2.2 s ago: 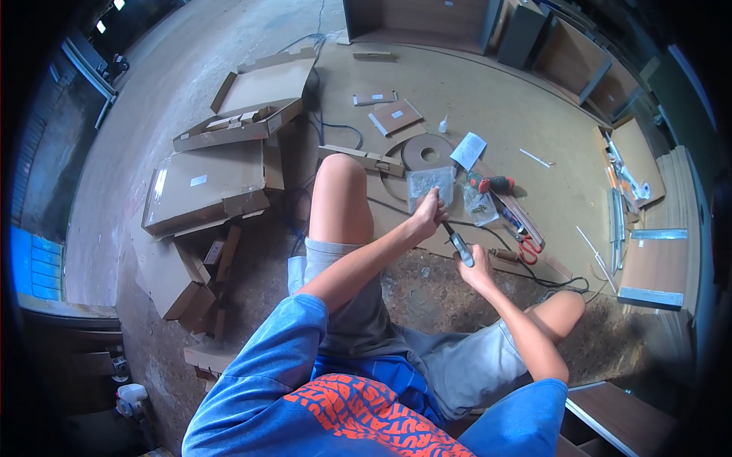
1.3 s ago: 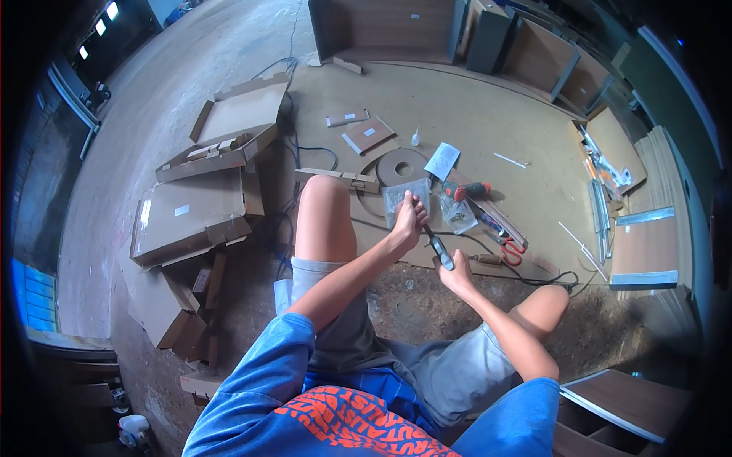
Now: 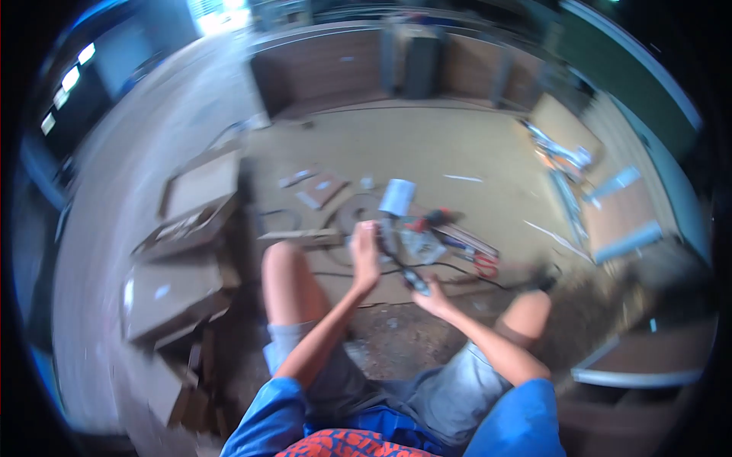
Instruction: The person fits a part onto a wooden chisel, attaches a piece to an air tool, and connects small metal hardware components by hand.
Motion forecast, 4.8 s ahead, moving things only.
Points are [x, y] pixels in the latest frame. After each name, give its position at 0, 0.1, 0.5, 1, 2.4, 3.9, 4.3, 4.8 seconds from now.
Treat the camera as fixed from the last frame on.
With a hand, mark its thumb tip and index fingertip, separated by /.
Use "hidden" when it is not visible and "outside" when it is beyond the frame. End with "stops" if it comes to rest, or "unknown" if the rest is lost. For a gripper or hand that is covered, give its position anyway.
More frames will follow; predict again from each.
grey air blow gun: [412, 278] [410, 275] [428, 289] [423, 294] [482, 256] [479, 257] [477, 257] [488, 259]
left hand: [366, 225]/[375, 229] [364, 225]/[375, 232] [393, 232]/[401, 237] [390, 241]/[398, 260] [425, 261]/[430, 277] [437, 282]/[422, 298] [421, 304]/[414, 303] [411, 307]/[406, 305]
right hand: [405, 283]/[407, 281] [404, 284]/[406, 276] [421, 297]/[422, 282] [423, 301]/[428, 290] [474, 261]/[479, 260] [471, 262]/[476, 263] [469, 261]/[476, 265] [479, 261]/[486, 265]

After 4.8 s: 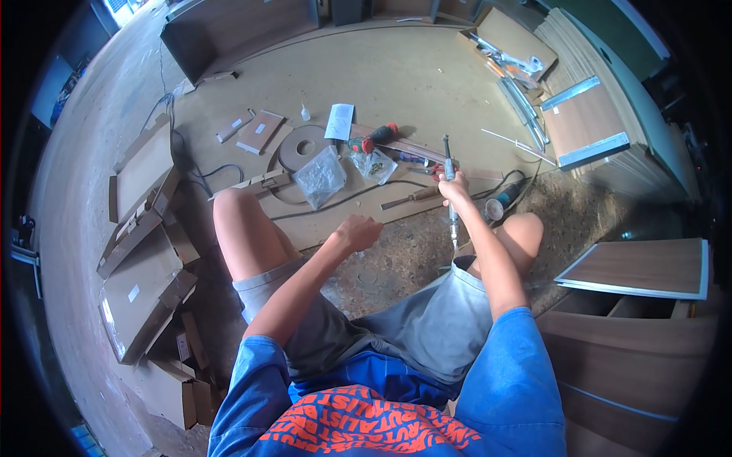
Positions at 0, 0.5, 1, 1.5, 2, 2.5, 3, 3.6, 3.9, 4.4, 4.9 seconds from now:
grey air blow gun: [450, 171] [425, 169] [378, 191] [390, 179] [381, 195] [369, 206] [382, 187] [369, 200] [377, 206] [389, 212] [400, 216]
left hand: [376, 234]/[370, 233] [373, 235]/[367, 234] [368, 238]/[363, 237] [371, 236]/[365, 236] [370, 238]/[365, 237] [377, 236]/[372, 233] [336, 163]/[348, 169] [305, 170]/[320, 168] [307, 165]/[309, 175] [349, 166]/[346, 178] [386, 190]/[391, 192]
right hand: [440, 175]/[448, 178] [418, 174]/[427, 178] [375, 200]/[387, 199] [387, 188]/[400, 190] [377, 207]/[388, 207] [367, 214]/[368, 210] [375, 198]/[381, 198] [368, 211]/[378, 209] [367, 214]/[368, 210] [385, 239]/[374, 201] [389, 209]/[401, 224]

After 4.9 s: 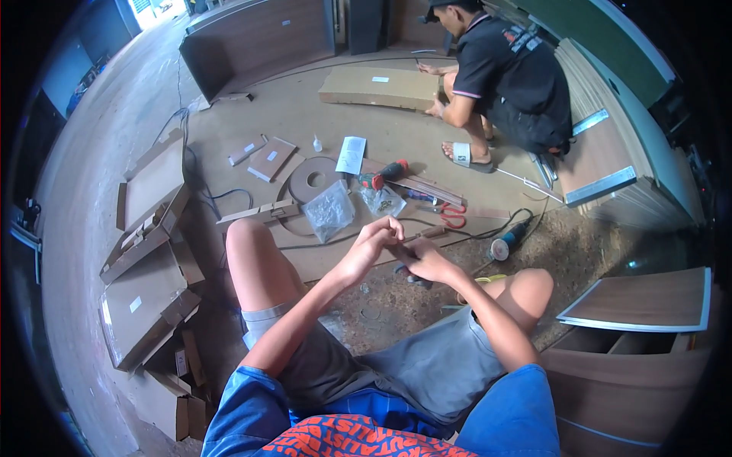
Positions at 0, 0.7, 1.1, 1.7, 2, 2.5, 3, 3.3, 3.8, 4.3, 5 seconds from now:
grey air blow gun: [406, 260] [418, 259] [417, 265] [419, 257] [418, 254] [410, 258] [410, 266] [406, 267] [404, 282] stops
left hand: [394, 237]/[398, 239] [392, 247]/[395, 239] [389, 255]/[395, 249] [403, 257]/[405, 251] [399, 253]/[404, 246] [386, 258]/[393, 252] [390, 268]/[392, 262] [388, 272]/[388, 263] [390, 287]/[389, 279] stops
right hand: [395, 252]/[406, 266] [406, 249]/[419, 262] [400, 263]/[413, 270] [415, 261]/[416, 257] [416, 257]/[420, 254] [412, 262]/[416, 256] [413, 270]/[413, 262] [410, 271]/[410, 264] [415, 284]/[410, 279] [418, 285]/[413, 278] [414, 281]/[413, 278]

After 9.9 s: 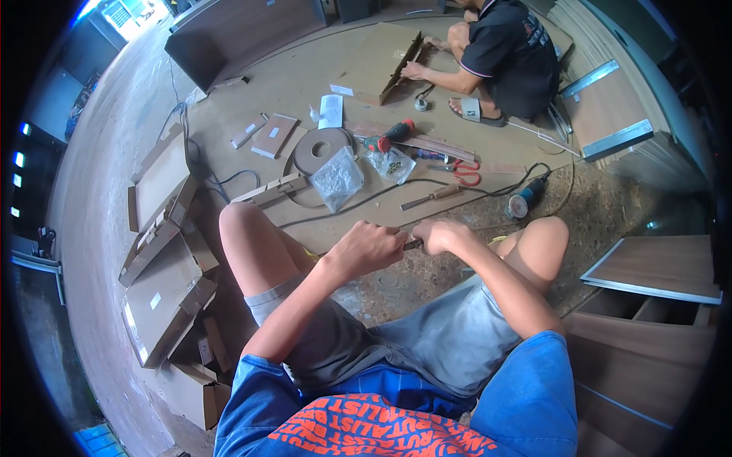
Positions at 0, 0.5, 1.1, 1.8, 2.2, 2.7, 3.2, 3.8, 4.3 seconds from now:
grey air blow gun: [414, 243] [413, 245] [413, 245] [412, 244] [411, 243] [392, 280] [397, 287] stops
left hand: [396, 246]/[392, 242] [396, 246]/[390, 243] [396, 247]/[390, 244] [395, 247]/[389, 244] [395, 247]/[391, 242] [384, 261]/[382, 259] [368, 255]/[366, 254] [399, 237]/[397, 225] [410, 246]/[424, 225]
right hand: [429, 249]/[424, 243] [430, 249]/[423, 244] [430, 249]/[423, 245] [428, 250]/[423, 244] [424, 247]/[420, 242] [381, 301]/[380, 295] [371, 312]/[374, 310] [408, 261]/[412, 249] [407, 272]/[419, 258]

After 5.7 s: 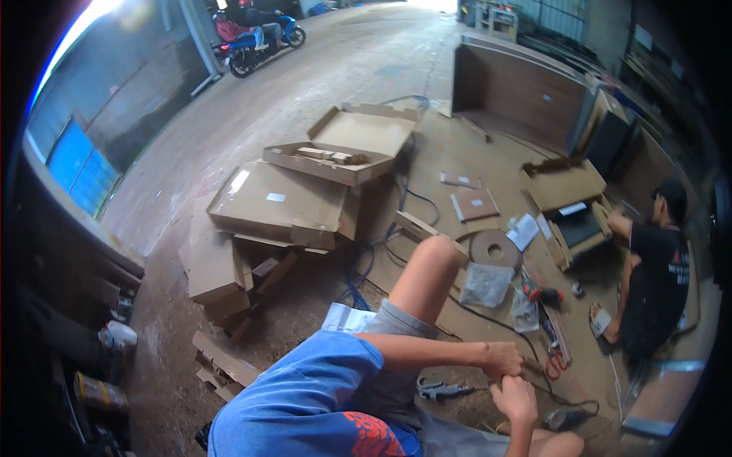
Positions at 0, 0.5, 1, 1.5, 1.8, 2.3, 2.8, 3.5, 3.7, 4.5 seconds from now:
left hand: [497, 379]/[505, 373] [499, 381]/[511, 376] [497, 378]/[509, 372] [512, 364]/[523, 357] [511, 360]/[524, 356] [513, 362]/[533, 354] [507, 362]/[513, 357] [504, 364]/[514, 357] [503, 364]/[515, 358] [504, 356]/[517, 350]
right hand: [492, 386]/[503, 392] [491, 388]/[495, 396] [491, 387]/[496, 391] [500, 375]/[505, 377] [501, 368]/[506, 373] [505, 371]/[511, 375] [502, 374]/[505, 377] [498, 373]/[505, 376] [498, 374]/[506, 376] [500, 366]/[505, 367]

